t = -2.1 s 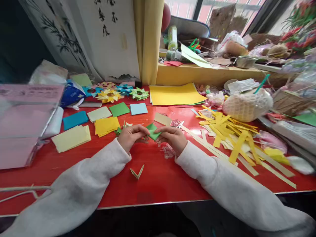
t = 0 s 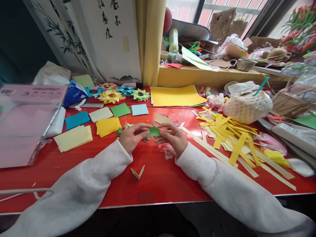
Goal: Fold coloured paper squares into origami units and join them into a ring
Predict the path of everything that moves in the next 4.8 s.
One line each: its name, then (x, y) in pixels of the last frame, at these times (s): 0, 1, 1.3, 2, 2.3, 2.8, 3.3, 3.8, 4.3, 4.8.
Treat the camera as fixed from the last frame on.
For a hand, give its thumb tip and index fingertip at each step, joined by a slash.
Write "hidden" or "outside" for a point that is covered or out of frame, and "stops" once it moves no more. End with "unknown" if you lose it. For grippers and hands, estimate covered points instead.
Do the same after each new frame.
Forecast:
small folded green origami unit: (154, 132) (153, 135) (151, 135) (153, 134) (153, 134) (153, 137) (152, 136) (154, 137) (153, 139) (149, 144)
left hand: (151, 132)/(152, 127) (150, 134)/(154, 133) (150, 129)/(149, 128) (154, 135)/(150, 137) (154, 135)/(150, 138) (154, 136)/(151, 140) (151, 133)/(152, 138) (154, 140)/(151, 138) (154, 135)/(151, 135) (154, 135)/(148, 142)
right hand: (161, 131)/(159, 127) (160, 133)/(158, 132) (160, 133)/(158, 132) (159, 134)/(157, 134) (157, 134)/(157, 132) (157, 136)/(156, 137) (158, 134)/(157, 135) (158, 133)/(158, 134) (154, 138)/(156, 142) (153, 146)/(149, 149)

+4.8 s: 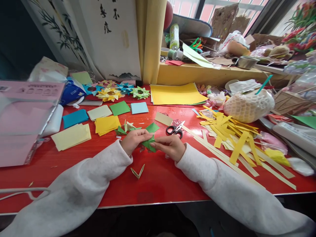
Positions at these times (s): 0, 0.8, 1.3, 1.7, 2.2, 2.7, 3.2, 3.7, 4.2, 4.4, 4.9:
small folded green origami unit: (149, 143) (151, 131) (152, 130) (154, 132) (153, 134) (150, 143) (147, 138) (147, 134) (132, 128) stops
left hand: (154, 134)/(149, 141) (151, 133)/(153, 129) (152, 134)/(153, 125) (147, 132)/(152, 129) (149, 130)/(147, 138) (152, 136)/(150, 139) (152, 138)/(150, 141) (147, 129)/(143, 134) (134, 116)/(134, 117) (145, 128)/(143, 122) (145, 127)/(141, 124)
right hand: (153, 146)/(149, 148) (156, 135)/(153, 129) (156, 134)/(154, 141) (153, 137)/(152, 143) (154, 138)/(153, 144) (150, 144)/(152, 152) (151, 141)/(151, 147) (154, 137)/(156, 145) (161, 123)/(158, 123) (162, 127)/(160, 130) (156, 127)/(152, 127)

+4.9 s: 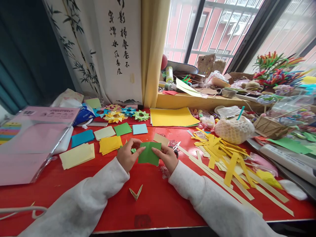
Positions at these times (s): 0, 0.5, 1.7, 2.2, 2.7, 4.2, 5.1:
green paper square: (150, 153) (151, 157) (154, 159) (154, 156) (152, 155) (153, 155) (150, 159)
left hand: (144, 147)/(142, 144) (144, 152)/(145, 152) (148, 160)/(151, 160) (147, 154)/(150, 153) (147, 150)/(145, 150) (148, 152)/(147, 154) (148, 152)/(147, 152)

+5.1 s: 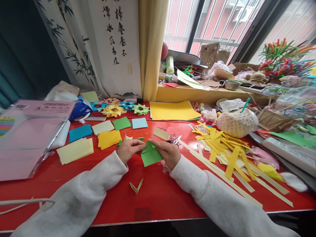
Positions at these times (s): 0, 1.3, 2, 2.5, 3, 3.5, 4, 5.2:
green paper square: (151, 154) (151, 157) (151, 158) (151, 162) (150, 161) (151, 159) (151, 157) (149, 148)
right hand: (156, 146)/(149, 140) (152, 147)/(149, 143) (152, 148)/(149, 143) (150, 152)/(147, 148) (151, 148)/(147, 152) (152, 147)/(149, 152) (154, 143)/(153, 148) (157, 147)/(149, 137)

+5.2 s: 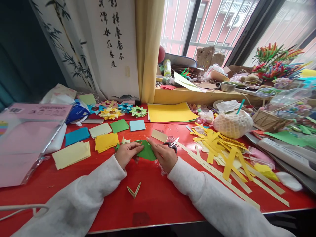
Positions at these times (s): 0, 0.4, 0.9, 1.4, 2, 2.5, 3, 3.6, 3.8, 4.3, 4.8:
green paper square: (147, 151) (147, 156) (146, 158) (147, 160) (150, 154) (151, 157) (149, 161) (154, 146) (153, 147) (150, 144) (149, 145)
left hand: (145, 147)/(144, 150) (145, 147)/(145, 151) (145, 149)/(145, 152) (149, 155)/(148, 155) (145, 148)/(145, 156) (147, 151)/(146, 159) (146, 149)/(145, 151) (147, 149)/(144, 149) (148, 148)/(146, 150) (147, 148)/(144, 151) (149, 153)/(141, 157)
right hand: (155, 149)/(147, 139) (154, 150)/(146, 145) (153, 152)/(144, 147) (152, 155)/(143, 149) (153, 146)/(149, 143) (151, 149)/(149, 149) (149, 152)/(149, 152) (155, 145)/(152, 144) (153, 146)/(150, 145) (151, 150)/(148, 148) (149, 152)/(147, 150)

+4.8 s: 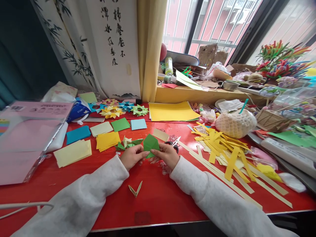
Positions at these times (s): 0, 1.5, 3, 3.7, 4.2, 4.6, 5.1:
green paper square: (151, 145) (149, 146) (152, 154) (151, 157) (153, 155) (149, 145) (150, 149)
left hand: (151, 152)/(143, 156) (149, 151)/(146, 152) (146, 144)/(147, 143) (149, 149)/(150, 150) (150, 151)/(150, 148) (145, 145)/(143, 142) (145, 146)/(145, 145)
right hand: (151, 152)/(148, 149) (151, 150)/(151, 152) (157, 146)/(154, 145) (155, 146)/(151, 148) (156, 145)/(153, 147) (155, 144)/(151, 144) (158, 147)/(153, 146)

